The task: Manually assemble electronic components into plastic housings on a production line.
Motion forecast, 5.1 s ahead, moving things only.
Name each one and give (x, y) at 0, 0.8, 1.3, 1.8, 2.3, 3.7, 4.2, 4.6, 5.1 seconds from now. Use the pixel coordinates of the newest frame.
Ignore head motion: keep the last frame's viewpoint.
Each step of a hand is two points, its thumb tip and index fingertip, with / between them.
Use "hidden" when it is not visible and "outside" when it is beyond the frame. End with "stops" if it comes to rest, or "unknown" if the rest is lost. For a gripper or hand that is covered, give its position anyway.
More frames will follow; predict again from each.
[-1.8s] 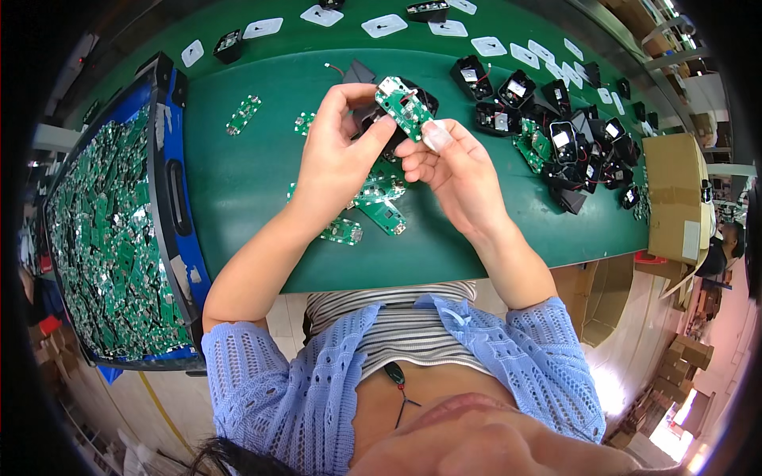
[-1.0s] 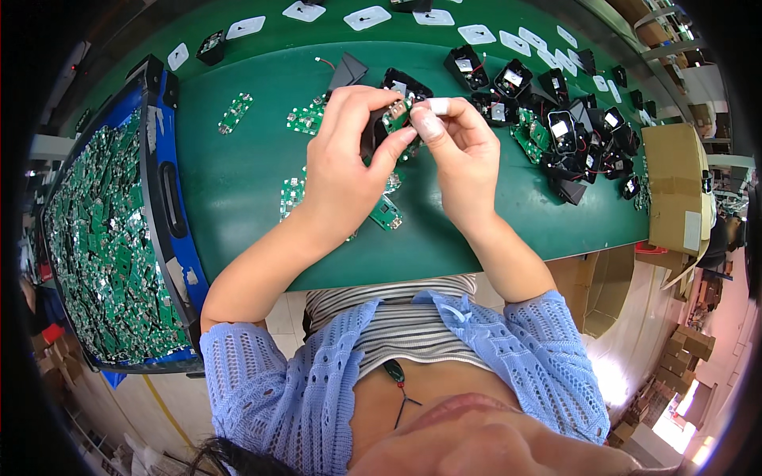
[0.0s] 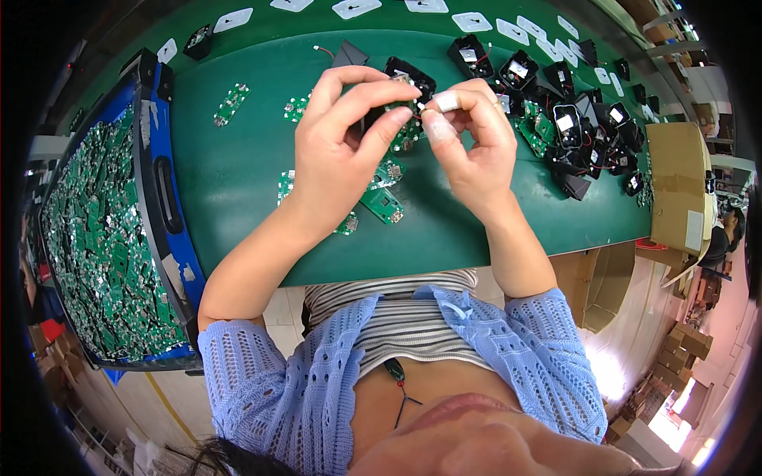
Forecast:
black plastic housing: (376, 120) (379, 114) (371, 113) (374, 112) (371, 108) (375, 115) (375, 117) (398, 134) (399, 105)
green circuit board: (407, 117) (405, 123) (399, 108) (401, 104) (411, 99) (406, 106) (405, 105) (423, 120) (417, 88)
left hand: (403, 113)/(408, 97) (408, 117)/(404, 86) (397, 118)/(392, 87) (393, 115)/(395, 75) (406, 123)/(413, 111) (394, 118)/(400, 77) (394, 118)/(399, 75) (405, 136)/(424, 102) (409, 126)/(398, 71)
right hand: (426, 116)/(435, 105) (431, 117)/(440, 107) (420, 129)/(427, 116) (423, 124)/(435, 112) (431, 120)/(425, 121) (424, 132)/(430, 118) (414, 130)/(426, 123) (431, 137)/(446, 134) (434, 112)/(456, 76)

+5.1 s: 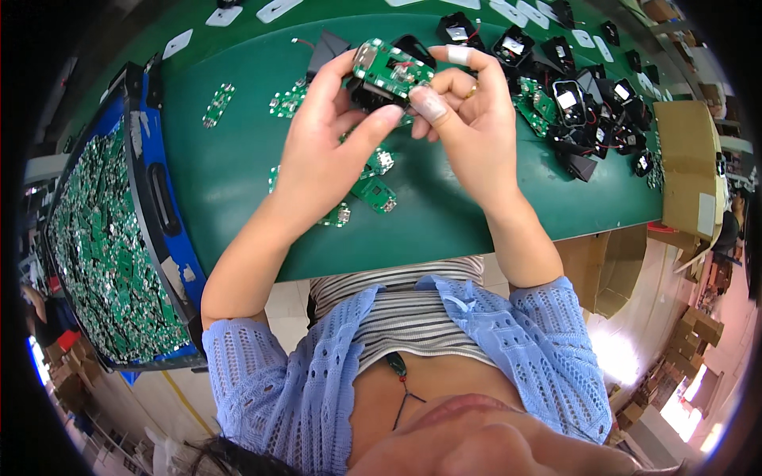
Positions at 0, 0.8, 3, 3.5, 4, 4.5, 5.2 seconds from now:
black plastic housing: (376, 90) (341, 99) (379, 4) outside outside hidden hidden
green circuit board: (394, 71) (352, 119) (377, 2) outside outside hidden hidden
black plastic housing: hidden (208, 4) (208, 4) (208, 4) (208, 16) outside (369, 47)
green circuit board: hidden (392, 114) (392, 114) (392, 114) (392, 114) (390, 120) (436, 73)
left hand: (388, 112)/(373, 56) (338, 91)/(355, 71) outside outside (203, 18)/(198, 17) outside (367, 55)/(373, 54)
right hand: (413, 94)/(436, 54) (370, 159)/(388, 127) outside outside outside (410, 132)/(407, 105) (461, 75)/(454, 68)

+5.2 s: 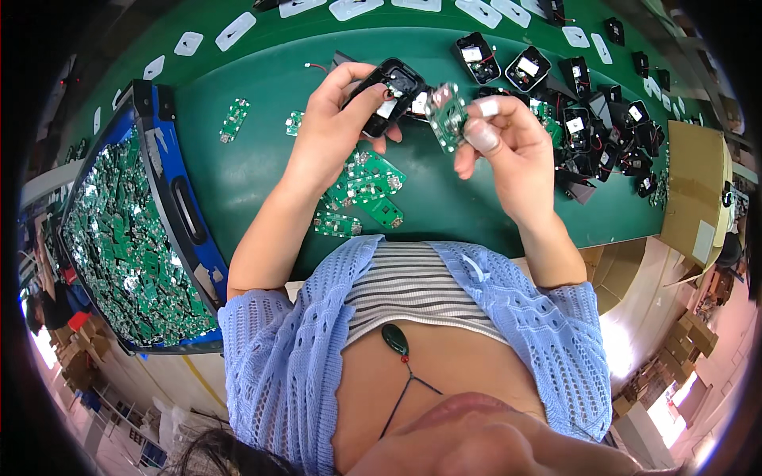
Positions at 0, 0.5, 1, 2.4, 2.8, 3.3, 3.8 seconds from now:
black plastic housing: (386, 95) (386, 98) (408, 98) (371, 100) (368, 104) (382, 101) (379, 107)
green circuit board: (448, 117) (406, 113) (407, 105) (408, 112) (405, 111) (405, 97) (405, 93)
left hand: (383, 86)/(389, 81) (386, 89)/(392, 77) (398, 92)/(405, 75) (400, 98)/(398, 92) (402, 99)/(398, 91) (396, 106)/(393, 69) (392, 114)/(395, 72)
right hand: (471, 124)/(466, 111) (438, 117)/(429, 117) (432, 116)/(435, 108) (419, 111)/(423, 94) (413, 102)/(419, 93) (432, 112)/(440, 96) (427, 117)/(430, 99)

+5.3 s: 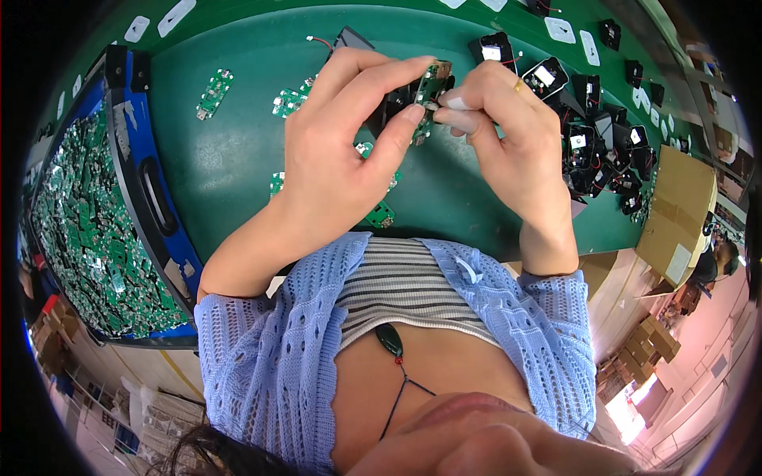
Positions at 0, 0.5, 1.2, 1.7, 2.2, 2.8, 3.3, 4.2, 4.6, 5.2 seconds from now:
black plastic housing: (400, 105) (385, 79) (400, 75) (398, 90) (428, 96) (430, 98) outside hidden hidden hidden
green circuit board: (429, 100) (415, 72) (423, 108) (420, 122) (436, 97) (434, 97) outside hidden hidden hidden
black plastic housing: (536, 5) (536, 5) (536, 5) (536, 5) (536, 5) (536, 5) (536, 5) (463, 32) (411, 75) (373, 114)
green circuit board: hidden hidden hidden hidden hidden hidden (377, 167) (377, 167) (377, 167) (390, 158)
left hand: (406, 112)/(425, 65) (408, 90)/(402, 40) (405, 93)/(409, 61) (398, 97)/(398, 61) (399, 93)/(400, 56) (407, 105)/(404, 55) outside (453, 13)/(457, 14) (376, 44)/(409, 36) (355, 99)/(375, 83)
right hand: (451, 112)/(459, 102) (433, 83)/(451, 61) (447, 126)/(467, 80) (428, 137)/(436, 123) (444, 110)/(463, 99) (439, 111)/(451, 100) outside (499, 63)/(511, 44) (498, 100)/(521, 75) (412, 170)/(420, 142)

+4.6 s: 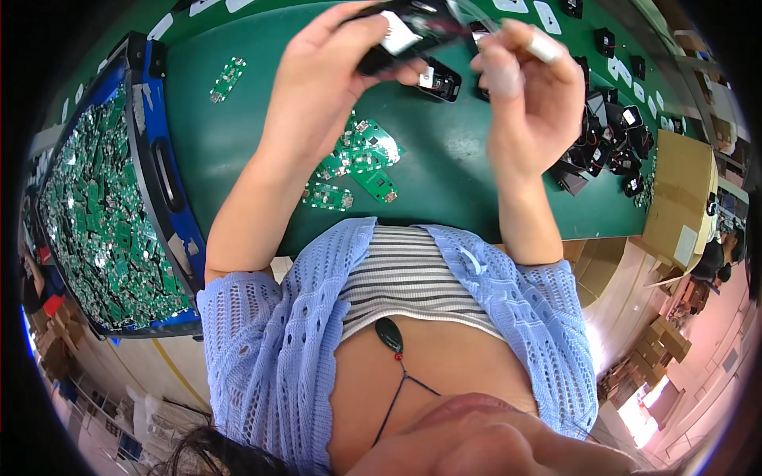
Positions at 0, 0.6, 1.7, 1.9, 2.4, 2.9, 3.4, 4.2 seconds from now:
black plastic housing: (405, 33) (375, 79) (408, 79) (401, 80) (409, 82) (396, 90) (393, 89) (393, 78)
green circuit board: (379, 142) (393, 136) (470, 81) (450, 87) (427, 87) (427, 94) (429, 108) (423, 78)
left hand: (375, 17)/(404, 12) (359, 73)/(376, 60) (391, 72)/(398, 62) (393, 72)/(396, 64) (419, 88)/(408, 66) (410, 84)/(430, 59) (424, 94)/(423, 83) (405, 78)/(412, 42)
right hand: (483, 56)/(500, 32) (414, 148)/(420, 120) (492, 105)/(485, 69) (479, 106)/(474, 67) (447, 110)/(457, 70) (445, 95)/(451, 85) (437, 100)/(450, 89) (433, 101)/(450, 91)

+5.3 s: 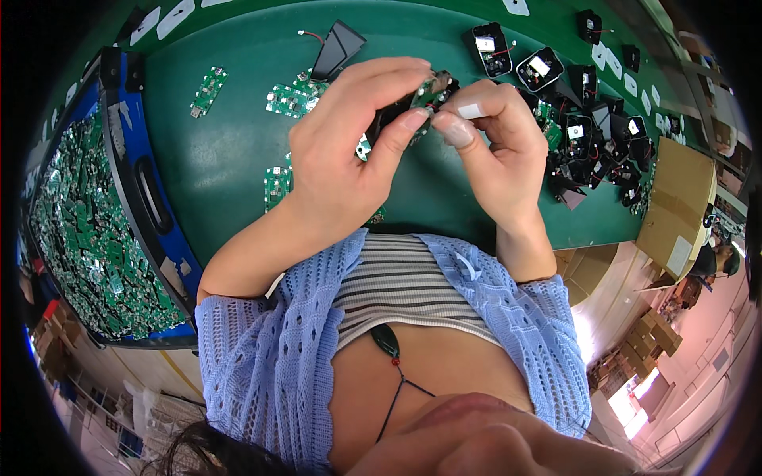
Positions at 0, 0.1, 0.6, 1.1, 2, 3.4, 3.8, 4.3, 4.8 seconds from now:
black plastic housing: (393, 117) (395, 117) (368, 77) (395, 97) (412, 90) (416, 9) hidden hidden hidden
green circuit board: (426, 102) (429, 105) (407, 77) (439, 88) (402, 143) (409, 8) hidden hidden hidden
black plastic housing: (589, 26) (589, 26) (589, 26) (589, 26) (589, 26) hidden hidden outside (333, 54)
left hand: (413, 112)/(420, 73) (412, 117)/(419, 78) (397, 87)/(382, 42) (399, 106)/(397, 53) (403, 98)/(387, 73) outside outside outside (323, 44)/(337, 36)
right hand: (435, 122)/(451, 113) (433, 127)/(449, 119) (416, 119)/(468, 73) (469, 115)/(498, 99) (416, 163)/(424, 120) outside outside (477, 27)/(487, 12) (382, 187)/(375, 145)

